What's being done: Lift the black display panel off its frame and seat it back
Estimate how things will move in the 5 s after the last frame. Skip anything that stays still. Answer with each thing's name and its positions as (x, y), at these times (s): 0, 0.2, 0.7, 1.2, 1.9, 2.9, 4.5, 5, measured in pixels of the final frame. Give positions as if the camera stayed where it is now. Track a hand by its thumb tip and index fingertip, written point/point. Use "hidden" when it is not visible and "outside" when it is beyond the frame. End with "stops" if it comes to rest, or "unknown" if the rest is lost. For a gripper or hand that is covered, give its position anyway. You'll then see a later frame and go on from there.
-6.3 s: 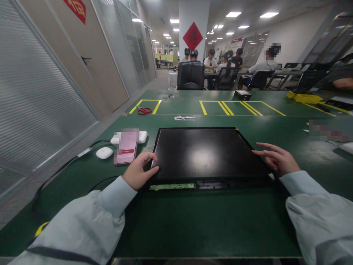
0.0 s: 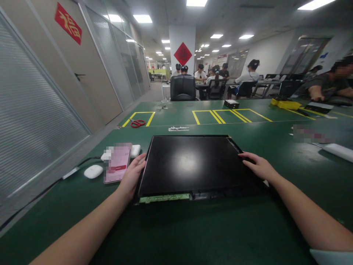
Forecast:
black display panel: (195, 160) (195, 161) (195, 160) (196, 161) (198, 161) (202, 152) hidden hidden
left hand: (148, 162)/(146, 154) (149, 162)/(144, 153) (151, 160)/(149, 154) (151, 161)/(153, 157) (158, 168)/(157, 154) (154, 163)/(155, 151) (164, 174)/(167, 168) (162, 171)/(164, 166)
right hand: (243, 161)/(238, 156) (243, 161)/(238, 156) (243, 161)/(238, 156) (243, 161)/(238, 156) (244, 161)/(239, 156) (258, 159)/(255, 152) unknown

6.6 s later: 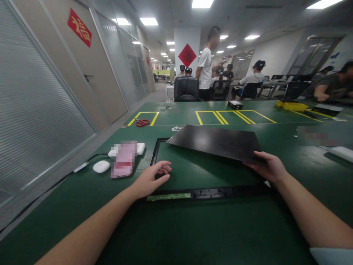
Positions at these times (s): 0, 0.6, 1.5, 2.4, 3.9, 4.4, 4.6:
black display panel: (220, 142) (219, 143) (208, 156) (206, 157) (202, 161) stops
left hand: (169, 177)/(172, 166) (162, 165)/(160, 155) (163, 167)/(160, 153) (165, 172)/(165, 159) (169, 181)/(173, 172) stops
right hand: (253, 154)/(251, 146) (256, 157)/(253, 146) (257, 160)/(251, 149) (252, 160)/(247, 148) (255, 156)/(249, 151) stops

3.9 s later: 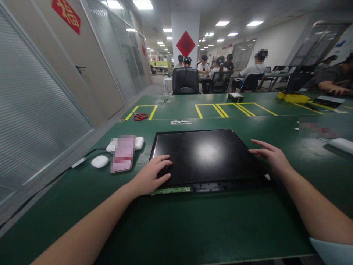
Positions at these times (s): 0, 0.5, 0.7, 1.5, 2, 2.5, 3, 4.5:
left hand: (169, 174)/(173, 165) (168, 174)/(172, 166) (168, 173)/(172, 165) (168, 173)/(172, 166) (168, 174)/(172, 165) (163, 182)/(168, 173) (159, 185)/(159, 180) (160, 185)/(163, 179)
right hand: (255, 149)/(250, 143) (256, 148)/(251, 143) (256, 148)/(252, 143) (252, 151)/(248, 146) (250, 152)/(247, 148) (241, 165)/(236, 151) (242, 181)/(231, 159) (240, 173)/(233, 152)

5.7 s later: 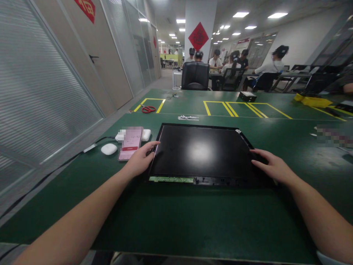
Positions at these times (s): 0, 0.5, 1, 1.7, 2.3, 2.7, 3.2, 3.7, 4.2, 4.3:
black display panel: (205, 151) (204, 150) (202, 148) (204, 149) (205, 144) (218, 139) (232, 144) (288, 136) (294, 140) (289, 139)
left hand: (156, 154)/(161, 144) (158, 151)/(155, 143) (161, 150)/(156, 142) (165, 153)/(166, 143) (163, 153)/(164, 139) (159, 150)/(160, 135) (160, 148)/(166, 146) (169, 165)/(170, 154) stops
right hand: (252, 159)/(248, 151) (252, 159)/(248, 153) (252, 159)/(248, 153) (253, 159)/(248, 153) (256, 154)/(255, 149) (280, 150)/(275, 143) (292, 154)/(297, 150) (313, 152)/(325, 149) (301, 155)/(311, 154) (298, 155)/(308, 155)

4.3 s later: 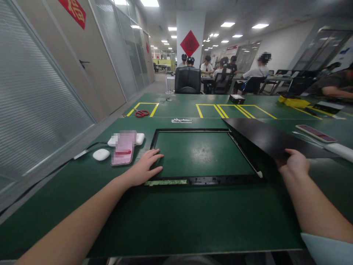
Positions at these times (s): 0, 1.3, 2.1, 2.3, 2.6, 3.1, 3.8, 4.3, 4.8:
black display panel: (273, 138) hidden (211, 152) (211, 152) (212, 152) (193, 147) (189, 145) (193, 145) (197, 148)
left hand: (162, 168)/(164, 157) (161, 167)/(162, 150) (160, 159)/(156, 144) (161, 159)/(159, 145) (152, 146)/(157, 145) (134, 144)/(130, 132) (141, 150)/(133, 137) (146, 152)/(138, 142) (150, 155)/(143, 145)

